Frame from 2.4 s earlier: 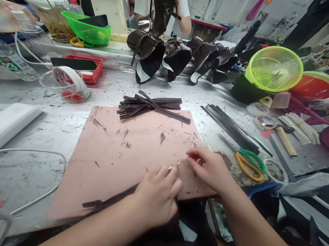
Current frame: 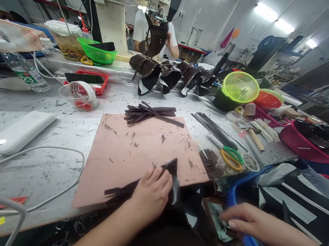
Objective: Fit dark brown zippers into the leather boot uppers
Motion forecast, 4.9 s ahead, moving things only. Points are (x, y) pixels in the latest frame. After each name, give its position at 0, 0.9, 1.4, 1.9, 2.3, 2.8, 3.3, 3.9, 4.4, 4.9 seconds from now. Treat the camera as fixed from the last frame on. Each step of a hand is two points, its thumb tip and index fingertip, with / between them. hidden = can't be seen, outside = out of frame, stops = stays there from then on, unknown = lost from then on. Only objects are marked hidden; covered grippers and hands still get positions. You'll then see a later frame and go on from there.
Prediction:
dark brown leather boot upper with zipper: (173, 195) (174, 190) (168, 195) outside hidden (157, 154) (157, 148) (158, 149) (167, 166) (165, 177)
left hand: (169, 190)/(171, 178) (168, 189)/(171, 177) (159, 194)/(163, 192) outside unknown

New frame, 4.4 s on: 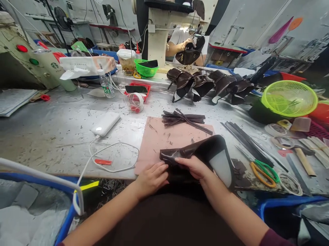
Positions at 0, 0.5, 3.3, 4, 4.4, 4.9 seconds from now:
dark brown leather boot upper with zipper: (198, 159) (195, 167) (192, 160) (193, 159) (189, 156) (188, 155)
left hand: (167, 180)/(167, 175) (167, 181)/(167, 177) (180, 183)/(184, 171) (190, 183)/(191, 169) (192, 182)/(194, 169) (195, 178)/(200, 166)

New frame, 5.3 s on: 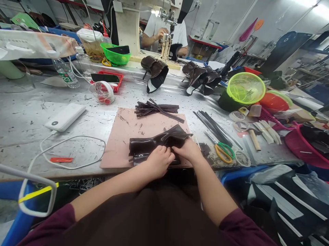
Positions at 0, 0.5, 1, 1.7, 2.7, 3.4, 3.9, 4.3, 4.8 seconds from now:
thin white pen-like tool: hidden hidden hidden (194, 137) (164, 150) (159, 153) (160, 153) (161, 153) (164, 151)
left hand: (167, 169)/(171, 155) (168, 170)/(170, 156) (167, 169)/(171, 154) (152, 170)/(158, 159) (147, 169)/(152, 161) stops
right hand: (174, 146)/(175, 141) (178, 143)/(176, 139) (177, 143)/(181, 141) (193, 140)/(195, 139) (155, 150)/(155, 156) (153, 152)/(154, 158) (153, 152)/(154, 158) (153, 153)/(154, 159) (156, 150)/(156, 156)

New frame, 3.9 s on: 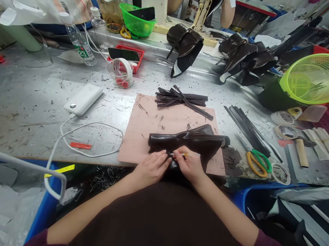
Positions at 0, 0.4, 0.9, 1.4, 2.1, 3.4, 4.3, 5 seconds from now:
thin white pen-like tool: (185, 154) (186, 154) (190, 154) (191, 152) (188, 152) (199, 150) (192, 155) (199, 154)
right hand: (176, 151)/(175, 157) (176, 152)/(175, 158) (180, 150)/(178, 156) (180, 148)/(179, 155) (179, 149)/(179, 157) (191, 148)/(187, 149) (184, 152)/(184, 157) (189, 150)/(188, 156)

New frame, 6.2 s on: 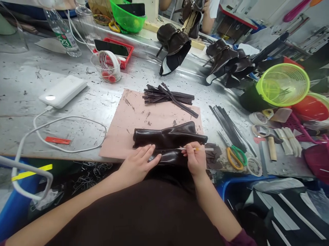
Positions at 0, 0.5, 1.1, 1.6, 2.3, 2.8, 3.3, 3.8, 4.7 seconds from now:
thin white pen-like tool: (195, 149) (192, 149) (198, 151) (195, 152) (202, 163) (191, 155) stops
right hand: (188, 144)/(185, 149) (184, 145)/(182, 151) (189, 145)/(186, 151) (187, 147)/(183, 150) (187, 154)/(179, 150) (182, 150)/(179, 152) (182, 150)/(179, 153) (187, 149)/(183, 152) (186, 149)/(183, 153)

